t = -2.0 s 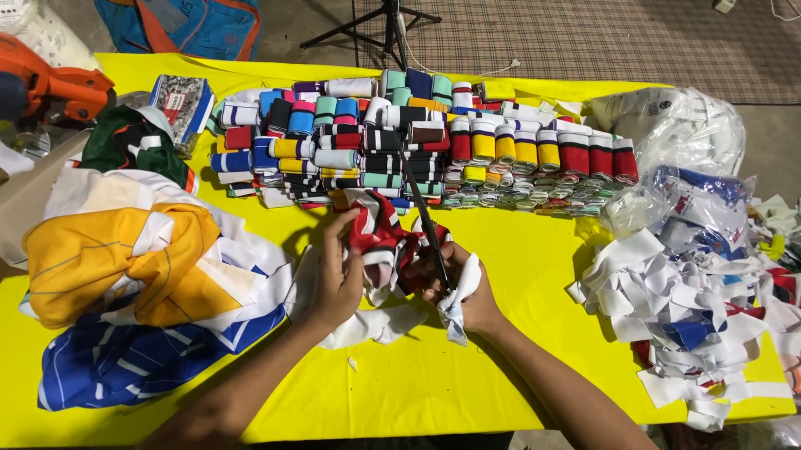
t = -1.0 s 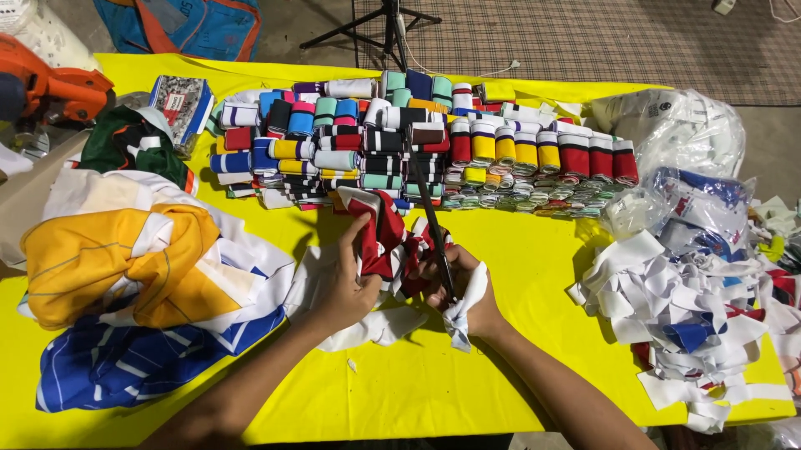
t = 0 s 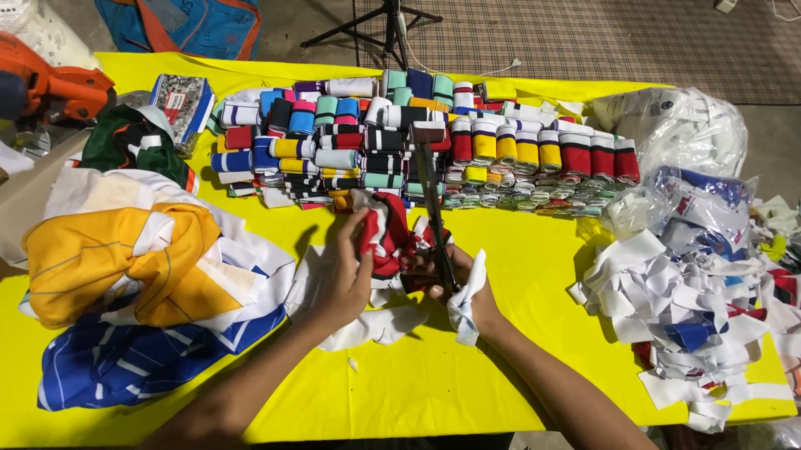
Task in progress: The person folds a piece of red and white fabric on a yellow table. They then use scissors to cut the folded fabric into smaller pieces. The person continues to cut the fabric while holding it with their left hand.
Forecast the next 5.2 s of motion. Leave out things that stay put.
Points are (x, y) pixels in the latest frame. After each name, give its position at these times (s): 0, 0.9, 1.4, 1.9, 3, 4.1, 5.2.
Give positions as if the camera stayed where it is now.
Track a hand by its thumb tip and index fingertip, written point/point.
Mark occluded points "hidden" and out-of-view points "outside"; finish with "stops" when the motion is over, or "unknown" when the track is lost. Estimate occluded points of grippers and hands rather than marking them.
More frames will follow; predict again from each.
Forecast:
red and white striped fabric: (390, 240) (385, 242) (382, 238) (381, 235) (367, 243) (366, 232) (349, 237)
large black scissors with cloth-wrapped handle: (437, 228) (434, 232) (434, 226) (425, 225) (456, 222) (436, 232) (418, 227)
left hand: (370, 252)/(365, 213) (393, 255)/(373, 203) (387, 247)/(371, 211) (360, 237)/(340, 198) (382, 261)/(372, 222) (380, 255)/(388, 246) (397, 271)/(365, 281)
right hand: (419, 288)/(423, 268) (418, 291)/(425, 270) (421, 287)/(428, 270) (413, 294)/(419, 270) (430, 271)/(430, 260) (432, 293)/(442, 266) (426, 288)/(437, 261)

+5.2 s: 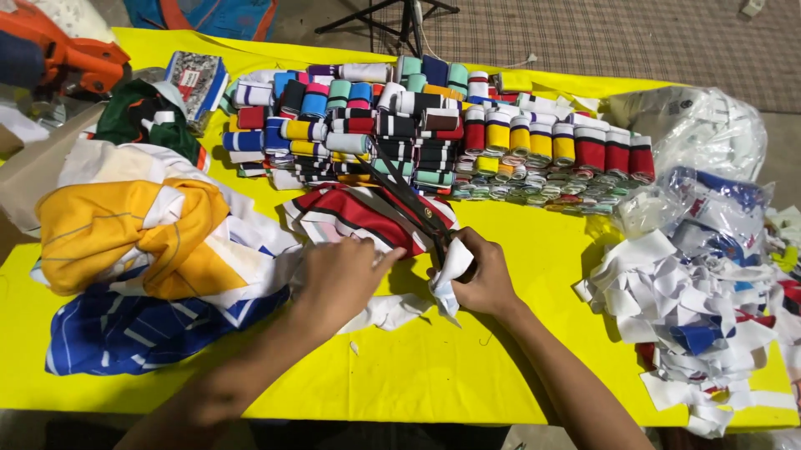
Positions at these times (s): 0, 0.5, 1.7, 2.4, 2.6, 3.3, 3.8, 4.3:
red and white striped fabric: (357, 221) (361, 213) (368, 215) (379, 225) (377, 224) (366, 229) stops
large black scissors with cloth-wrapped handle: (425, 215) (427, 216) (429, 214) (433, 214) (434, 213) (449, 210) (435, 221) (440, 218)
left hand: (403, 258)/(370, 267) (390, 234)/(391, 228) (396, 244)/(413, 225) (370, 225)/(362, 191) (375, 224)/(378, 212) (412, 271)/(422, 240) (405, 281)/(411, 261) (404, 291)/(411, 261)

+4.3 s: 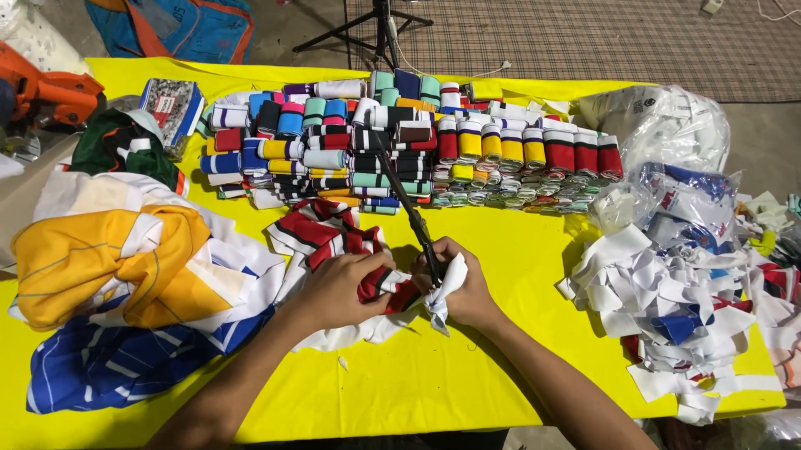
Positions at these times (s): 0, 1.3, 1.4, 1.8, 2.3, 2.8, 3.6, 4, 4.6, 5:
red and white striped fabric: (347, 247) (348, 248) (347, 246) (347, 253) (350, 256) (349, 252) (351, 247) (340, 243) (318, 243) (320, 245)
large black scissors with cloth-wrapped handle: (418, 226) (436, 206) (435, 204) (417, 212) (421, 213) (419, 216) (427, 212) (435, 209) (428, 267) (433, 265)
left hand: (387, 301)/(393, 271) (380, 253)/(399, 234) (374, 251)/(395, 236) (387, 257)/(398, 230) (387, 284)/(394, 302) (401, 287)/(407, 278) (394, 276)/(401, 271) (377, 260)/(385, 249) (333, 229)/(333, 194) (342, 246)/(342, 204)
right hand: (412, 282)/(418, 262) (423, 259)/(428, 242) (422, 261)/(426, 244) (413, 271)/(419, 255) (417, 272)/(420, 256) (419, 273)/(424, 253) (423, 275)/(431, 249) (428, 270)/(436, 249) (462, 299)/(449, 271) (469, 303)/(459, 287)

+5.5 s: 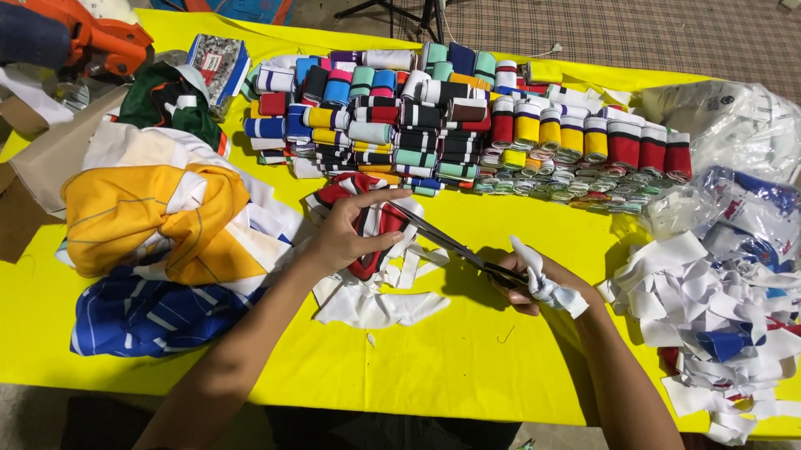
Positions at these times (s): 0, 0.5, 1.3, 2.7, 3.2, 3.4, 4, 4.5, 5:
right hand: (506, 303)/(501, 293) (501, 298)/(507, 300) (504, 302)/(501, 284) (499, 294)/(498, 279) (491, 295)/(503, 295) (488, 296)/(508, 301) stops

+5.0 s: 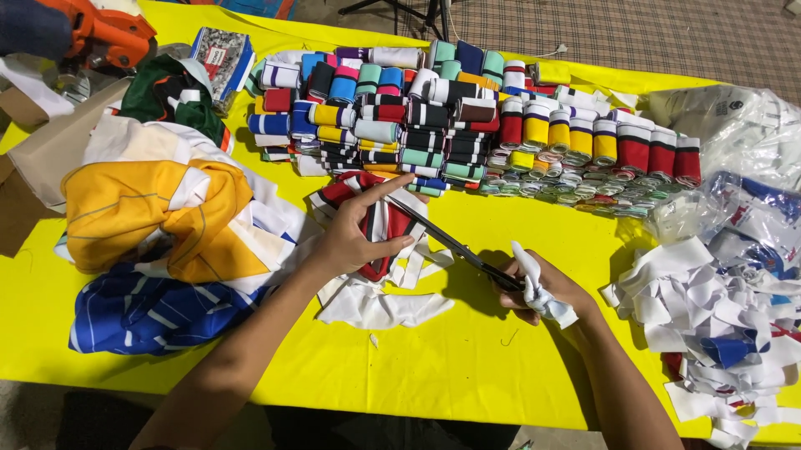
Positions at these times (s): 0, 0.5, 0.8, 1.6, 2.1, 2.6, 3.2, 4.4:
left hand: (412, 249)/(413, 179) (413, 251)/(413, 183) (412, 249)/(414, 180) (401, 228)/(412, 181) (405, 232)/(413, 179) (405, 233)/(415, 181) (406, 235)/(414, 179) (405, 243)/(416, 181)

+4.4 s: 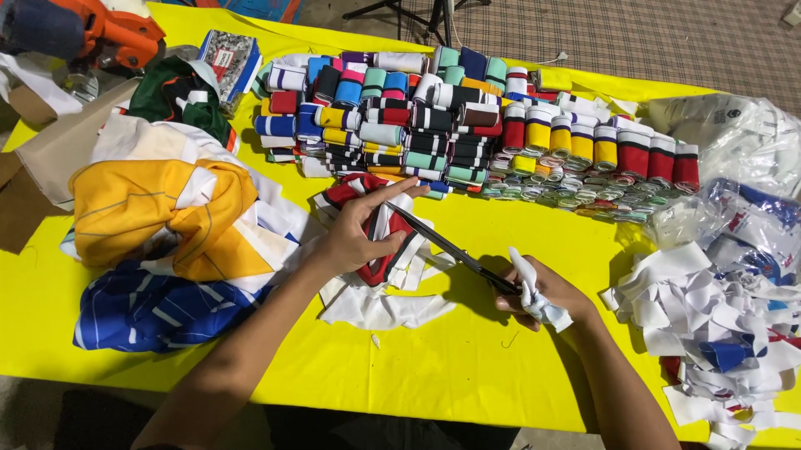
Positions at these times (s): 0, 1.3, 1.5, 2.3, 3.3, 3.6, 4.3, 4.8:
left hand: (408, 242)/(419, 181) (410, 242)/(418, 176) (410, 243)/(418, 177) (399, 209)/(402, 179) (406, 231)/(398, 179) (409, 233)/(402, 192) (407, 236)/(398, 192) (404, 230)/(403, 194)
right hand: (492, 303)/(522, 317) (491, 304)/(521, 318) (490, 303)/(521, 317) (495, 299)/(526, 316) (498, 308)/(504, 312) (492, 307)/(513, 316) stops

